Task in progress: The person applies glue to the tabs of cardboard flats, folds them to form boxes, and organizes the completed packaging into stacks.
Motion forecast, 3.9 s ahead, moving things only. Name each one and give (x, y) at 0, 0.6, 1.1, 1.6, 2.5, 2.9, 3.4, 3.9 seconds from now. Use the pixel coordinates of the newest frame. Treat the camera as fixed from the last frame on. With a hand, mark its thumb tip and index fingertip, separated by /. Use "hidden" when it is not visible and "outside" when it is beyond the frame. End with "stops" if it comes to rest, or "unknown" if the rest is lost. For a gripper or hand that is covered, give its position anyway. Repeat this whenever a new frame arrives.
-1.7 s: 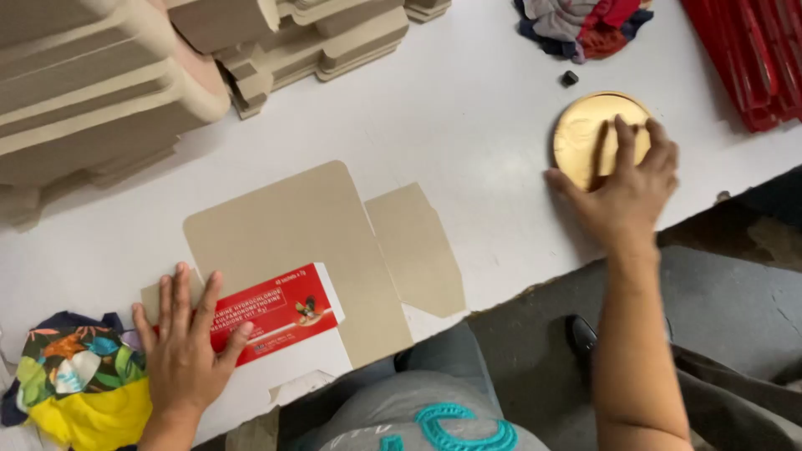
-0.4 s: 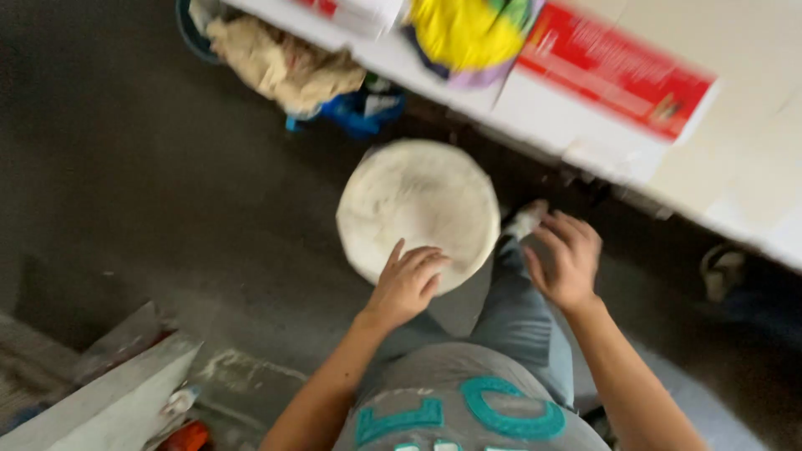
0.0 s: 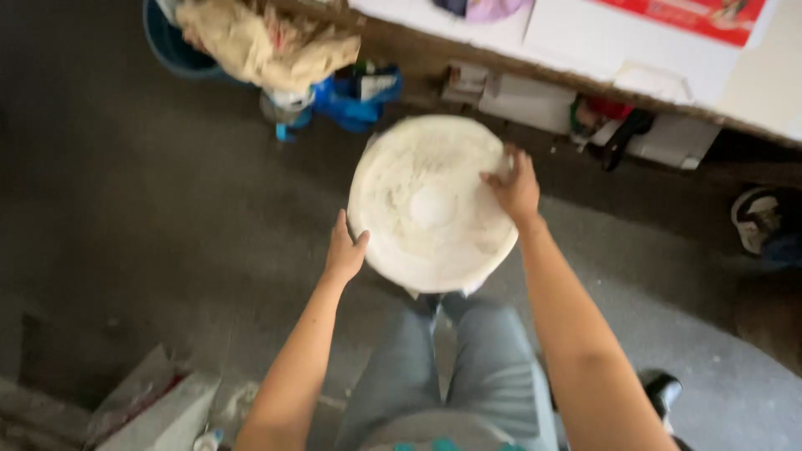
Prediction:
round white-topped stool: (434, 204) (505, 218) (546, 224) (548, 250) hidden hidden (614, 259) (614, 259)
white plastic glue bottle: hidden hidden hidden hidden hidden hidden (482, 138) outside
left hand: (369, 230)/(348, 208) (443, 182)/(433, 164) (483, 204)/(467, 175) (483, 254)/(463, 219) (252, 289)/(248, 283) (303, 255)/(302, 253) (490, 180)/(492, 93) outside
right hand: (481, 170)/(509, 143) (567, 249)/(590, 247) (635, 222)/(646, 217) (628, 239)/(635, 234) (402, 130)/(394, 116) (428, 136)/(427, 123) (502, 116)/(523, 102) unknown

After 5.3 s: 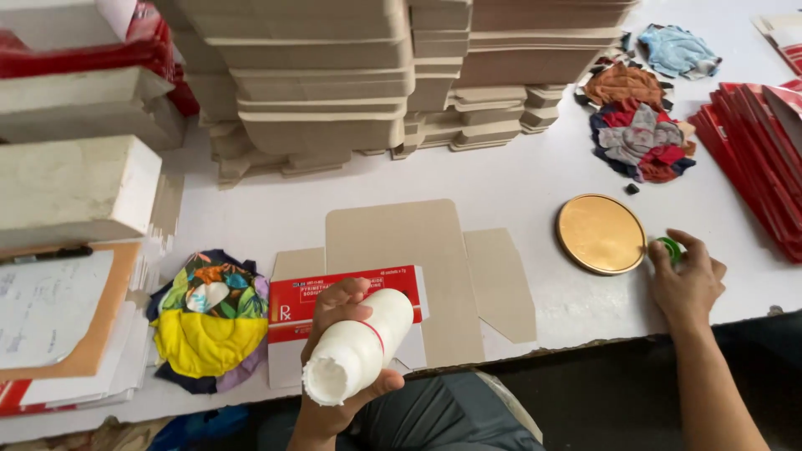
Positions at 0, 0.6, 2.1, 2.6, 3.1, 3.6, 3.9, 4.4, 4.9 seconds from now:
white plastic glue bottle: (360, 343) (458, 349) (591, 392) (719, 346) (721, 281) (722, 246) stops
green bottle cap: (668, 251) (683, 248) (669, 232) stops
left hand: (406, 381)/(369, 310) (482, 386)/(452, 310) (585, 446)/(579, 366) (700, 413)/(685, 318) (570, 267)/(577, 209) (586, 288)/(578, 216) (577, 278)/(579, 214) (574, 283)/(578, 217) (581, 291)/(580, 218)
right hand: (656, 244)/(673, 236) (647, 248)/(653, 242) (627, 316)/(635, 292) (600, 357)/(625, 320) (656, 284)/(708, 271) (606, 275)/(608, 253) (585, 271)/(577, 251) (583, 265)/(576, 250) (594, 278)/(583, 255)

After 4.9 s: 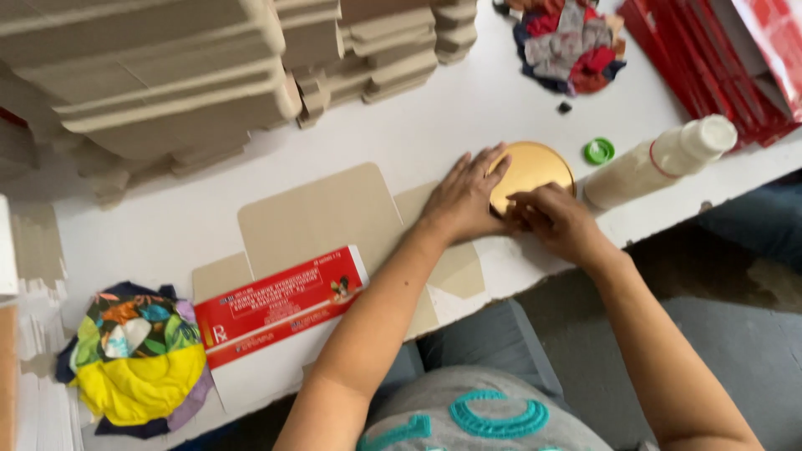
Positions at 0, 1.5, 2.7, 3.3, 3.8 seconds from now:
left hand: (516, 238)/(505, 155) (505, 222)/(505, 136) (513, 232)/(502, 130) (518, 238)/(499, 124) (519, 242)/(505, 131)
right hand: (529, 220)/(513, 198) (506, 215)/(505, 203) (502, 206)/(499, 196) (495, 197)/(495, 177) (544, 186)/(551, 187)

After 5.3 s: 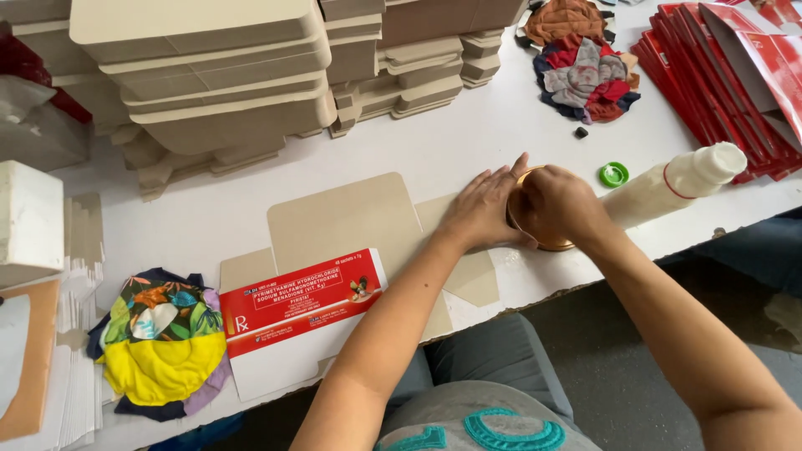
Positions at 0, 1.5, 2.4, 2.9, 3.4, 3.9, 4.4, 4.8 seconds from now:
left hand: (534, 252)/(524, 149) (535, 258)/(519, 148) (525, 240)/(518, 148) (531, 253)/(516, 150) (533, 258)/(518, 149) (525, 241)/(518, 149) (517, 225)/(521, 150) (537, 256)/(530, 179)
right hand: (532, 192)/(533, 184) (525, 205)/(520, 195) (517, 215)/(513, 204) (519, 224)/(515, 202) (515, 212)/(512, 206) (515, 214)/(512, 207) (515, 219)/(511, 209) (590, 278)/(587, 273)

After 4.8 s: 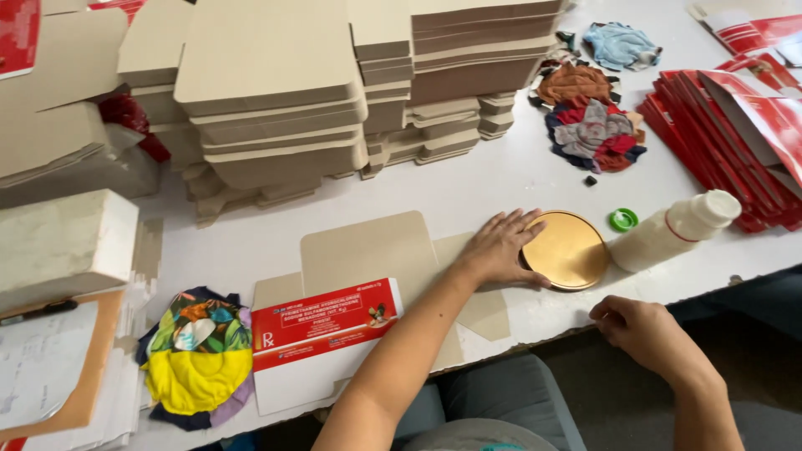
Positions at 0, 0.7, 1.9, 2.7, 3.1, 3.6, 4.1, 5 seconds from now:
round gold metal lid: (565, 249) (560, 253) (569, 258) (589, 267) (589, 265) (583, 267) (570, 267) (581, 268)
white plastic glue bottle: (669, 233) (669, 233) (669, 233) (669, 233) (669, 233) (669, 233) (669, 233) (697, 233)
left hand: (548, 291)/(543, 218) (579, 357)/(590, 304) (554, 300)/(528, 218) (569, 307)/(570, 237) (566, 303)/(562, 235) (555, 306)/(535, 234) (550, 303)/(534, 246) (560, 294)/(545, 243)
right hand: (600, 316)/(597, 311) (578, 298)/(591, 275) (608, 295)/(617, 279) (594, 299)/(623, 270) (613, 305)/(612, 287) (603, 302)/(617, 287) (597, 297)/(614, 279) (636, 266)/(680, 240)

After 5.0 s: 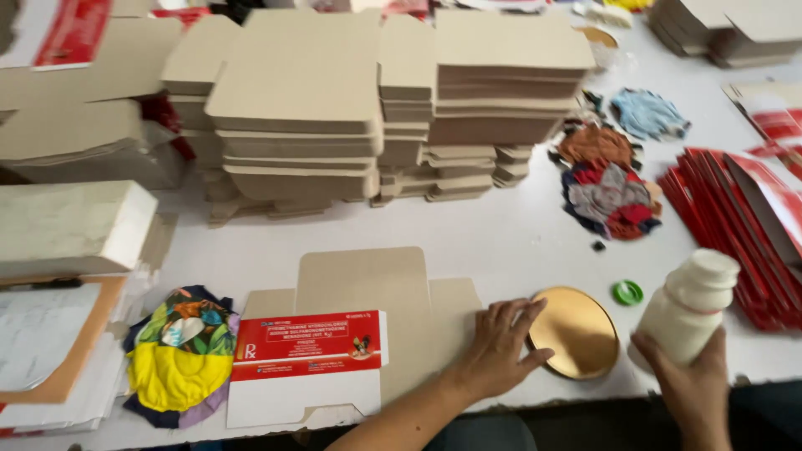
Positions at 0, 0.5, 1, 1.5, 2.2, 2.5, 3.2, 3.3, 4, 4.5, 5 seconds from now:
round gold metal lid: (573, 332) (567, 312) stops
white plastic glue bottle: (683, 313) (650, 357) (700, 308) (641, 310) (611, 318) (599, 328) (631, 328) (636, 327) (654, 325) (607, 324) (602, 327)
left hand: (549, 357)/(538, 301) (526, 324)/(520, 281) (515, 347)/(525, 335) (524, 320)/(539, 302) (534, 316)/(539, 300) stops
right hand: (635, 336)/(684, 314) (678, 391)/(697, 339) (740, 336)/(761, 299) (643, 340)/(693, 307) (599, 337)/(687, 330) (595, 339)/(677, 330) (589, 341)/(693, 349) (586, 347)/(685, 356) (616, 352)/(717, 358) (599, 349)/(686, 344) (583, 340)/(669, 338)

